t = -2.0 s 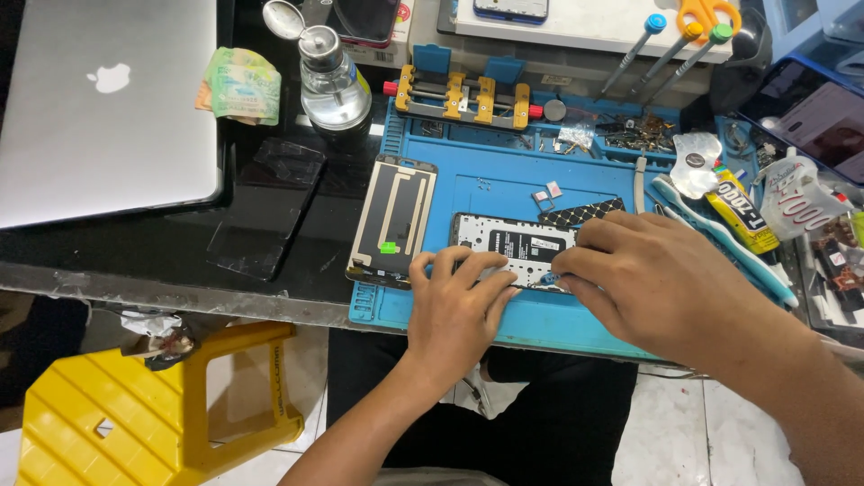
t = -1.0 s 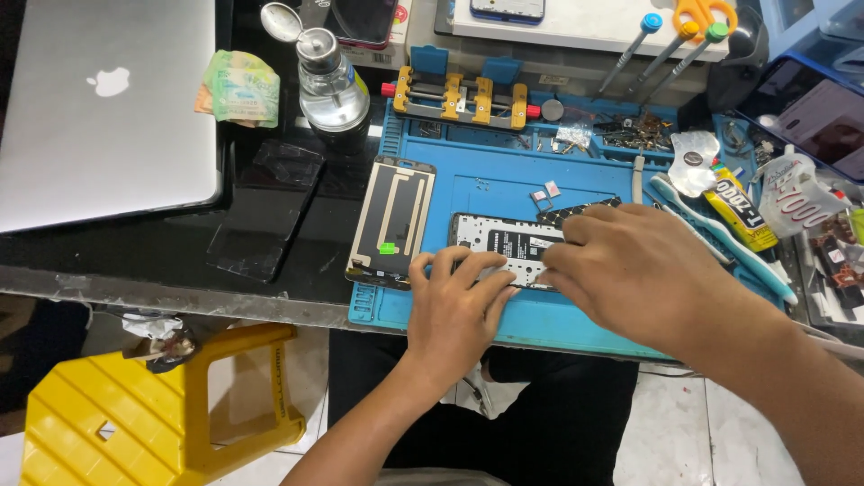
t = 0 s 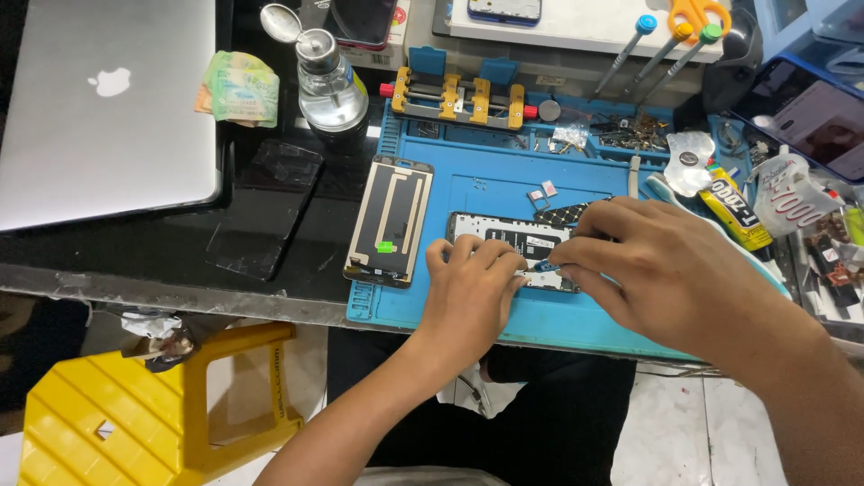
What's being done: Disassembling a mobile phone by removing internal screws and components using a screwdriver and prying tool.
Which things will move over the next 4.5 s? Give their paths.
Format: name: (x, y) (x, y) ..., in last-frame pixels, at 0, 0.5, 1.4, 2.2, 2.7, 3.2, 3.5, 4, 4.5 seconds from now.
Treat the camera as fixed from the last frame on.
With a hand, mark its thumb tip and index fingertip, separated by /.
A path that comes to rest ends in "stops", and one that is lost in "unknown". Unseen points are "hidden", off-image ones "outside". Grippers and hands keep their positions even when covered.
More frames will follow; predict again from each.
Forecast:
small blue precision screwdriver: (545, 266) (551, 242) (615, 200) (644, 243) (643, 262) (638, 278) (636, 281) (631, 281) (625, 276)
left hand: (519, 281)/(523, 270) (505, 247)/(506, 249) (480, 179)/(484, 179) (508, 417)/(549, 437) unknown
right hand: (567, 279)/(559, 266) (571, 249)/(563, 239) (609, 205)/(619, 192) (628, 242)/(644, 236) (634, 266)/(650, 256) (634, 282)/(654, 273) (629, 284)/(654, 274) (604, 293)/(654, 294) (603, 294)/(644, 286)

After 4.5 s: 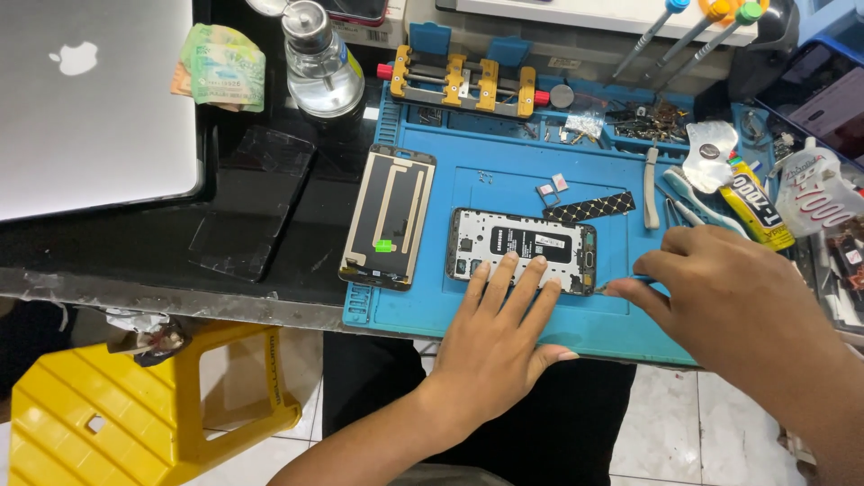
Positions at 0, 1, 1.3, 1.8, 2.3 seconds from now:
small blue precision screwdriver: (639, 279) (617, 285) (615, 287) stops
right hand: (615, 297)/(657, 290) (617, 298)/(638, 290) (612, 296)/(664, 285) (629, 306)/(630, 286) (624, 294)/(662, 280)

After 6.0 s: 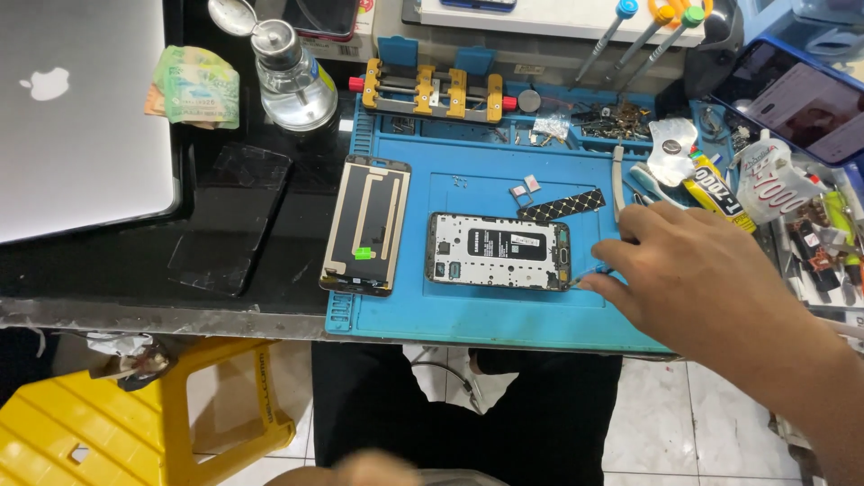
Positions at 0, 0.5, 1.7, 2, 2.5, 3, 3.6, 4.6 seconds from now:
left hand: (428, 469)/(451, 477) (543, 290)/(546, 281) (553, 284)/(558, 276) (547, 281)/(559, 278) (556, 286)/(557, 278) (560, 290)/(559, 279) (543, 278)/(555, 283) (562, 268)/(565, 279)
right hand: (589, 287)/(612, 263) (597, 284)/(628, 271) (603, 290)/(605, 269) (605, 290)/(605, 269) (608, 289)/(604, 278) (611, 291)/(600, 278) (623, 287)/(614, 273) (629, 278)/(627, 262)

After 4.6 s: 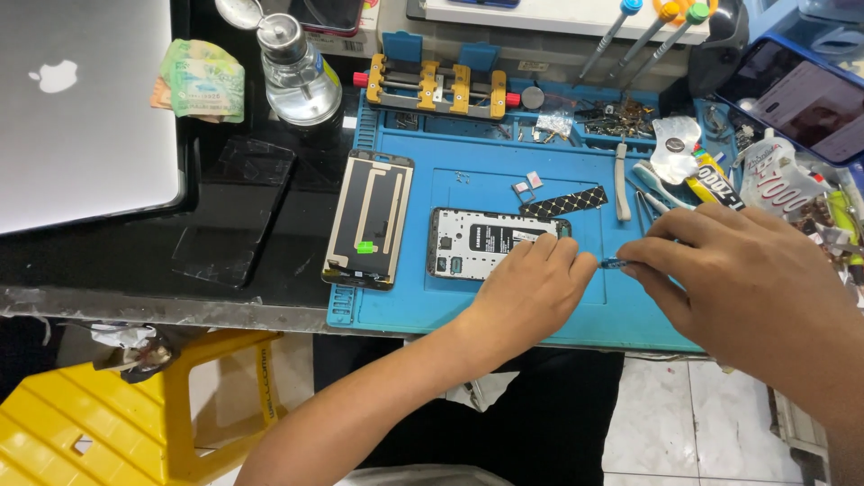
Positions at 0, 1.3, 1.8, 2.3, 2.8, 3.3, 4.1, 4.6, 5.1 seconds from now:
small blue precision screwdriver: (618, 263) (620, 246) (552, 240) (537, 255) (531, 261) (519, 264) (520, 266) (508, 274) hidden
left hand: (565, 266)/(568, 277) (454, 150)/(461, 151) (454, 263)/(447, 248) (460, 291)/(456, 282) (460, 290)/(457, 280) (459, 291)/(456, 283) (459, 292)/(456, 285) (508, 347)/(496, 294) (511, 344)/(498, 295)
right hand: (632, 276)/(630, 260) (626, 257)/(624, 240) (546, 249)/(552, 233) (526, 265)/(545, 250) (521, 271)/(535, 255) (516, 267)/(537, 257) (521, 269)/(536, 257) (506, 278)/(530, 270) (506, 282)/(525, 276)

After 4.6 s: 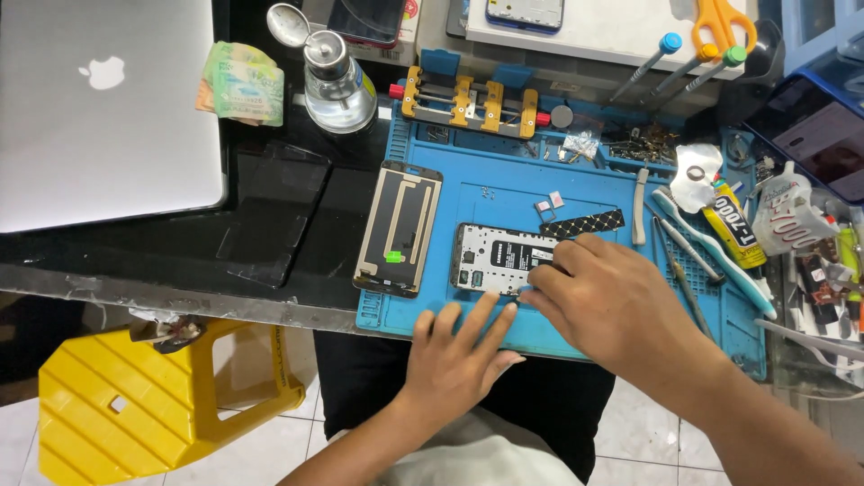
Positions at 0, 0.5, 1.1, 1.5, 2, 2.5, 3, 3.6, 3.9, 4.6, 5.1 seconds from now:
left hand: (519, 358)/(512, 309) (523, 357)/(513, 309) (523, 358)/(514, 309) (522, 357)/(513, 310) (522, 357)/(513, 310) (523, 355)/(513, 310) (520, 354)/(513, 310) (513, 349)/(508, 315) (500, 316)/(503, 304) (492, 297)/(501, 287) (479, 297)/(503, 287)
right hand: (523, 297)/(546, 291) (522, 298)/(539, 293) (536, 295)/(538, 290) (529, 301)/(538, 286) (540, 287)/(537, 282) (536, 288)/(518, 269) (543, 288)/(534, 276) (535, 299)/(534, 278) (533, 294)/(550, 288) (537, 298)/(536, 279) (551, 295)/(543, 289)

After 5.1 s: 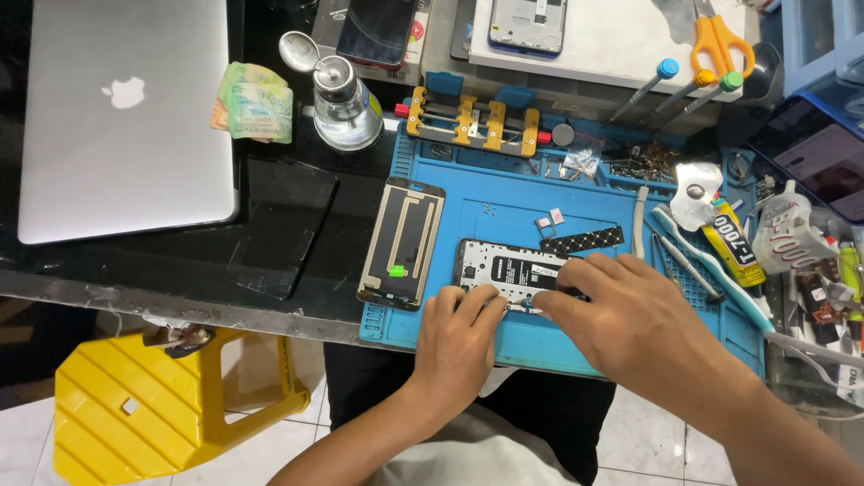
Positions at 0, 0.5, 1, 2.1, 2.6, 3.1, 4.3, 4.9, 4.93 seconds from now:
small blue precision screwdriver: (531, 302) (542, 307) (540, 306) (532, 305) (533, 305) (532, 304) (524, 305) (550, 290) (546, 292)
left hand: (480, 311)/(504, 301) (451, 296)/(487, 283) (455, 278)/(465, 271) (454, 284)/(462, 277) (456, 286)/(463, 277) (457, 286)/(465, 279) (466, 290)/(477, 285) (471, 296)/(467, 279) (473, 302)/(470, 280)
right hand: (549, 312)/(542, 306) (556, 315)/(553, 299) (551, 315)/(548, 297) (541, 314)/(551, 301) (542, 312)/(552, 300) (541, 313)/(551, 300) (543, 309)/(536, 307) (552, 302)/(557, 288) (549, 302)/(554, 288)

